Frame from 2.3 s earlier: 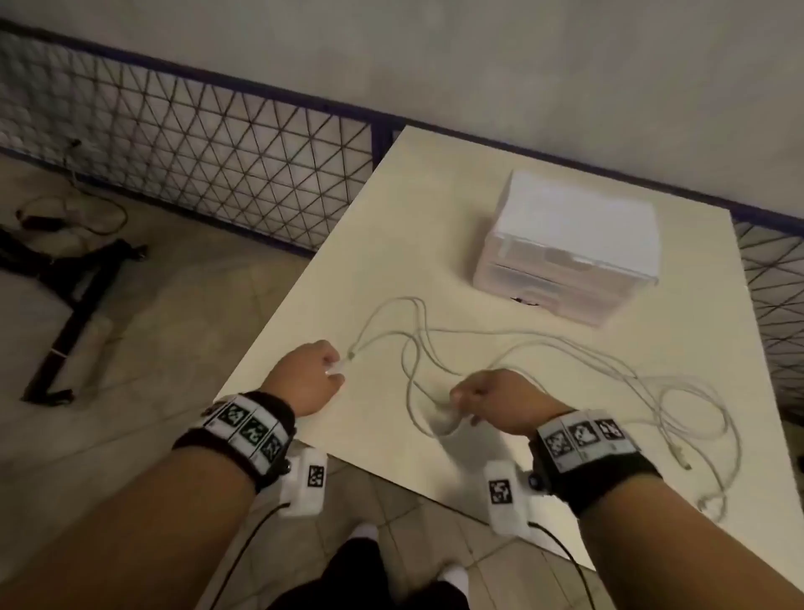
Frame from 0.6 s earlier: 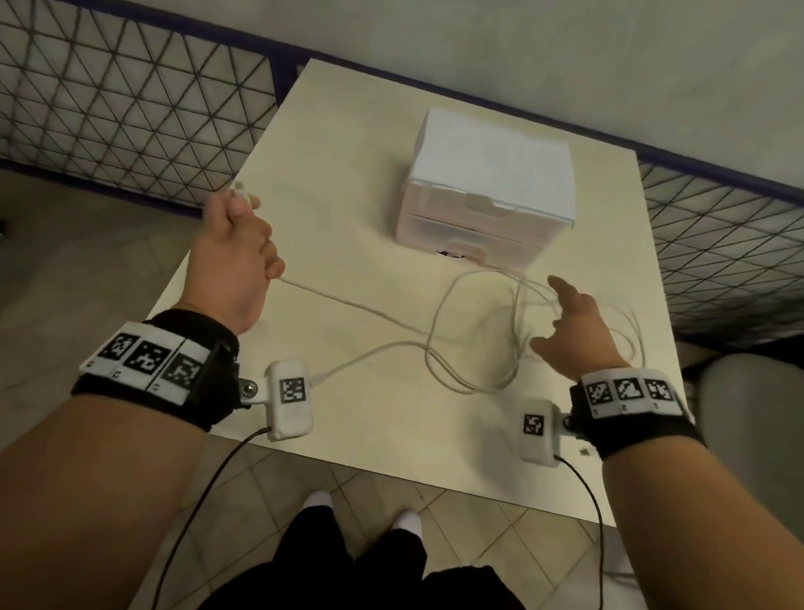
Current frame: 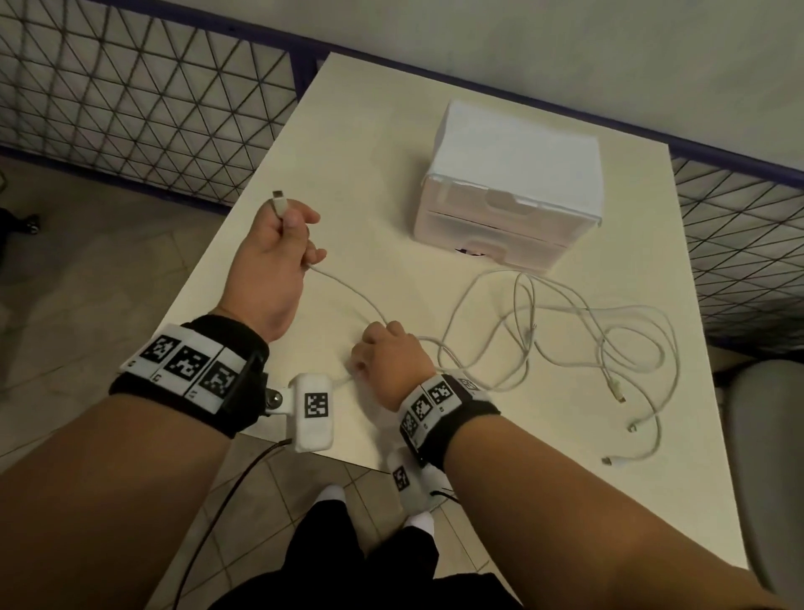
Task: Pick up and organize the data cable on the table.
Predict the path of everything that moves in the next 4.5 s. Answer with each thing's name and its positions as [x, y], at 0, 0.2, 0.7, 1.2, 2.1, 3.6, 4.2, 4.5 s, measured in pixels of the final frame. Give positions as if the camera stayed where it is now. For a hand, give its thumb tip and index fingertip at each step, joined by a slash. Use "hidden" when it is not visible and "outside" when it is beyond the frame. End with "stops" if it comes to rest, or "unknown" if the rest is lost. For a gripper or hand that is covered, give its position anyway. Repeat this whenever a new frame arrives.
bunch of white data cables: [521, 333] [529, 322] [575, 312] [506, 337] [500, 330] [472, 292] [529, 286] [528, 254]
left hand: [294, 212]/[316, 220] [303, 226]/[324, 228] [448, 249]/[478, 248] [388, 182]/[410, 202] [363, 177]/[386, 202] [463, 196]/[484, 209] [435, 116]/[457, 139] [382, 66]/[412, 87]
right hand: [361, 367]/[356, 365] [384, 321]/[378, 324] [442, 273]/[464, 279] [543, 320]/[539, 319] [519, 301]/[518, 303] [440, 309]/[445, 320] [576, 321]/[581, 328] [582, 298]/[590, 290]

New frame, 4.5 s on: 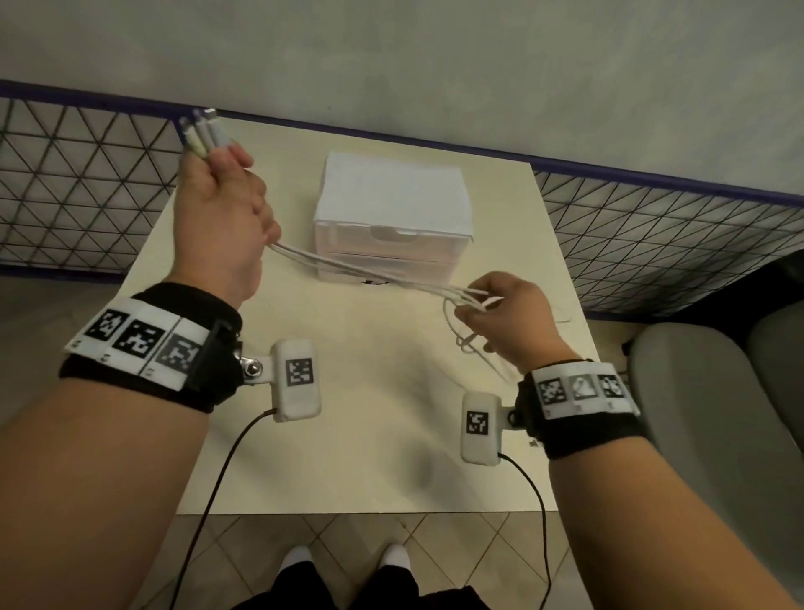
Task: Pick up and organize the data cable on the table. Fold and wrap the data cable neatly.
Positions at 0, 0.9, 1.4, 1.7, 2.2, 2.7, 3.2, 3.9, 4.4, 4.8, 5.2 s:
bunch of white data cables: [396, 280] [387, 276] [381, 296] [356, 291] [380, 297] [408, 282] [417, 347] [366, 305] [354, 268] [407, 341] [372, 245]
left hand: [222, 145]/[254, 159] [180, 120]/[212, 134] [186, 127]/[215, 140] [289, 150]/[315, 168] [159, 143]/[196, 154] [157, 148]/[192, 159] [257, 181]/[279, 196] [358, 208]/[379, 232] [323, 212]/[305, 202] [377, 287]/[384, 298] [310, 223]/[328, 247]
right hand: [458, 308]/[462, 299] [495, 308]/[499, 289] [478, 364]/[482, 305] [324, 348]/[346, 270] [469, 339]/[476, 342] [551, 283]/[554, 291] [526, 336]/[517, 313] [376, 241]/[352, 253] [369, 263]/[365, 287] [373, 269]/[377, 279] [391, 278]/[380, 301]

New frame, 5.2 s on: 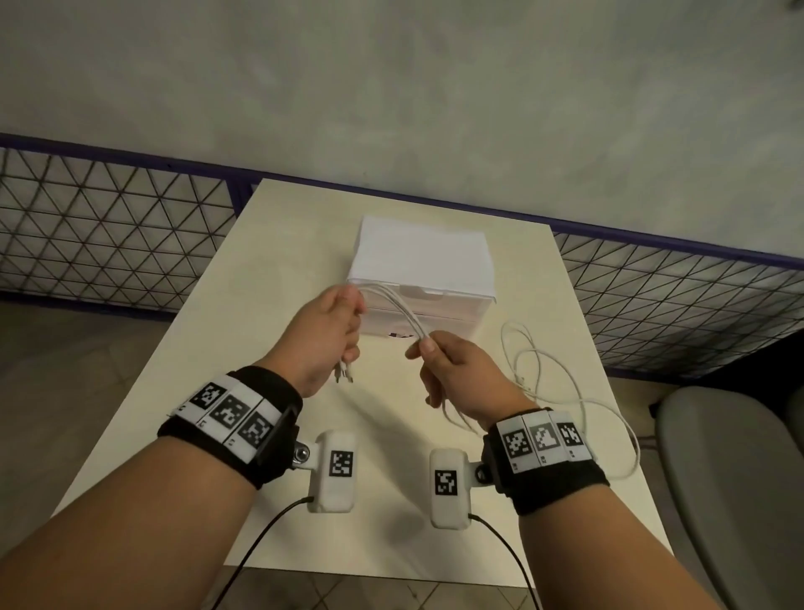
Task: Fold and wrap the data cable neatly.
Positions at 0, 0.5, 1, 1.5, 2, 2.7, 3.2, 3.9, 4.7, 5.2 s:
bunch of white data cables: [404, 308] [402, 307] [390, 305] [363, 332] [356, 346] [393, 333] [394, 342] [368, 318] [400, 331] [397, 341]
left hand: [350, 286]/[364, 309] [387, 303]/[416, 310] [391, 309]/[413, 321] [341, 284]/[360, 291] [297, 270]/[316, 276] [391, 314]/[400, 333] [392, 320]/[407, 338] [356, 293]/[378, 305] [392, 320]/[404, 342] [396, 320]/[407, 346]
right hand: [421, 340]/[408, 360] [399, 322]/[391, 341] [390, 327]/[379, 330] [387, 357]/[371, 335] [394, 377]/[378, 385] [399, 336]/[424, 338] [386, 353]/[406, 352] [418, 351]/[404, 366] [427, 314]/[430, 319] [408, 326]/[402, 316]

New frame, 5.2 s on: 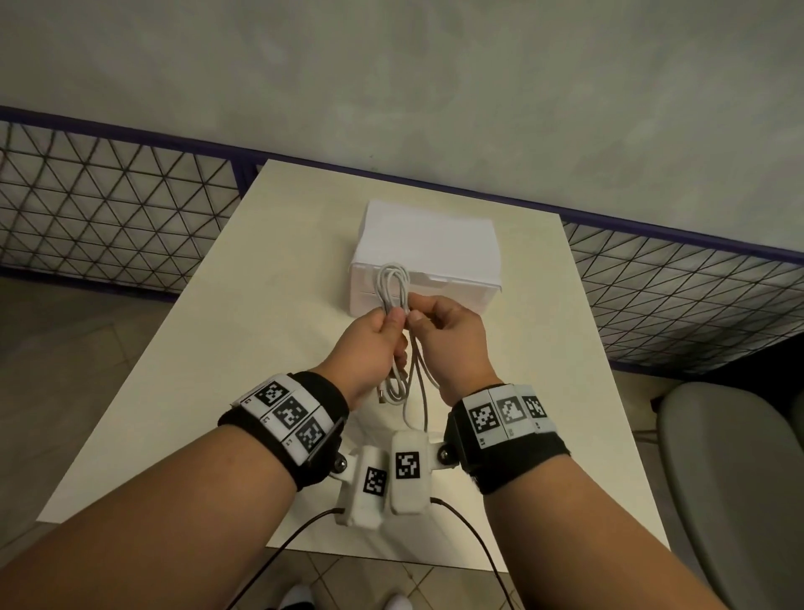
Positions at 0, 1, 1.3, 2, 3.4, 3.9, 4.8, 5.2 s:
bunch of white data cables: [400, 327] [358, 300] [352, 300] [348, 319] [406, 335] [406, 347] [381, 321] [370, 312]
left hand: [399, 307]/[409, 332] [348, 276]/[364, 289] [336, 271]/[355, 284] [328, 261]/[344, 275] [416, 322]/[421, 331] [422, 333]/[428, 355] [391, 305]/[396, 321] [370, 291]/[384, 307]
right hand: [412, 312]/[406, 302] [407, 329]/[405, 345] [378, 358]/[378, 368] [421, 355]/[407, 347] [426, 291]/[435, 275] [424, 302]/[412, 280] [446, 337]/[441, 340] [438, 332]/[429, 336]

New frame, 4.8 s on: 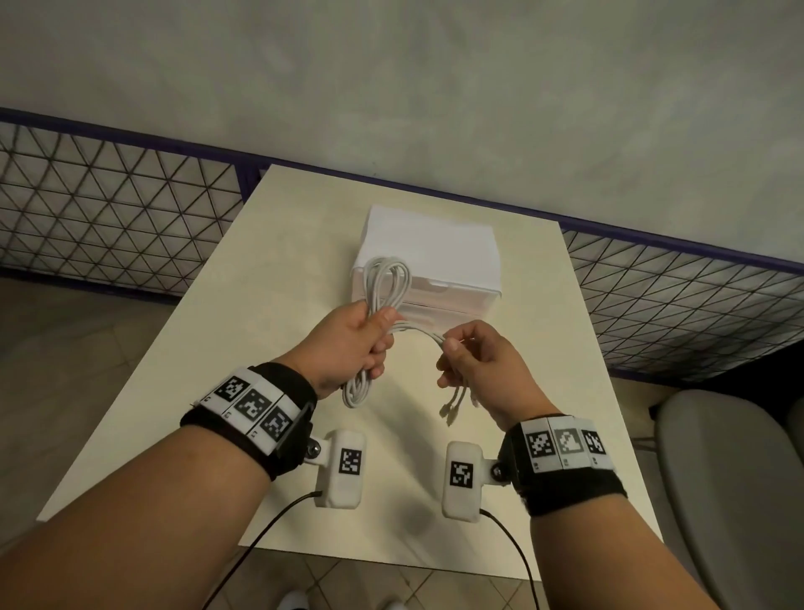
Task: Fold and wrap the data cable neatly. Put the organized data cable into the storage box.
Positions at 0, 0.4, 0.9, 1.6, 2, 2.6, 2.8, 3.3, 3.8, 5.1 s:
bunch of white data cables: [383, 325] [373, 315] [389, 338] [389, 342] [387, 352] [395, 376] [394, 375] [392, 346] [397, 329] [485, 314]
left hand: [394, 308]/[398, 324] [373, 294]/[386, 310] [402, 316]/[417, 334] [417, 354]/[418, 347] [408, 362]/[404, 370] [418, 384]/[421, 379] [418, 378]/[419, 385] [410, 333]/[418, 355] [413, 319]/[431, 351] [415, 340]/[413, 320]
right hand: [447, 341]/[442, 344] [439, 335]/[430, 339] [419, 299]/[409, 301] [410, 304]/[410, 303] [405, 309]/[413, 263] [406, 307]/[401, 303] [404, 320]/[396, 308] [413, 303]/[410, 289] [385, 357]/[396, 335] [482, 328]/[491, 341]

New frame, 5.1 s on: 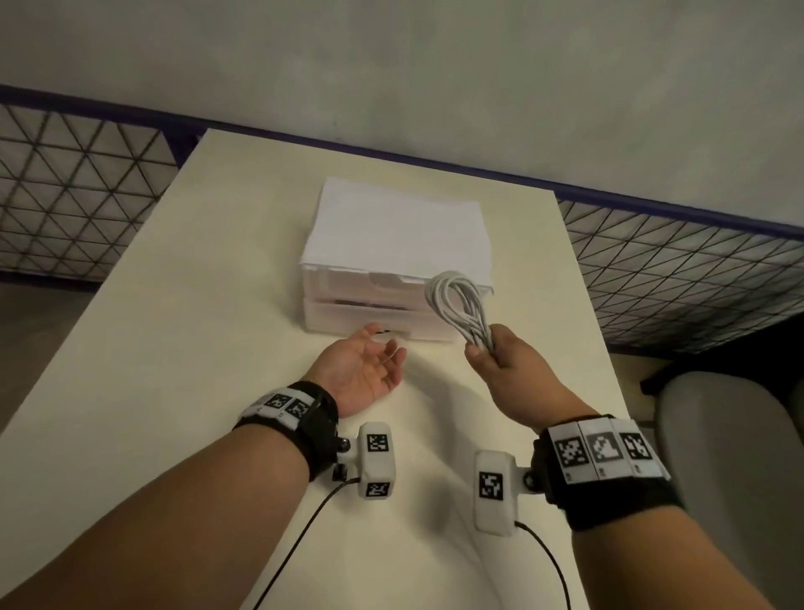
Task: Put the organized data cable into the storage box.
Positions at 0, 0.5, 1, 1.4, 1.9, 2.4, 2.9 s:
bunch of white data cables: [471, 325] [395, 328] [373, 341] [369, 351] [368, 351] [375, 323] [381, 314]
translucent plastic drawer: [381, 322] [367, 358] [367, 358] [367, 358] [367, 358] [375, 334] [383, 325]
left hand: [385, 354]/[383, 327] [370, 420]/[378, 381] [362, 436]/[377, 391] [365, 433]/[379, 392] [329, 358]/[382, 386] [366, 345]/[372, 347] [338, 354]/[351, 323]
right hand: [468, 344]/[480, 359] [415, 344]/[419, 339] [388, 354]/[397, 345] [390, 349]/[388, 326] [396, 339]/[396, 351] [416, 349]/[397, 318] [445, 333]/[452, 335]

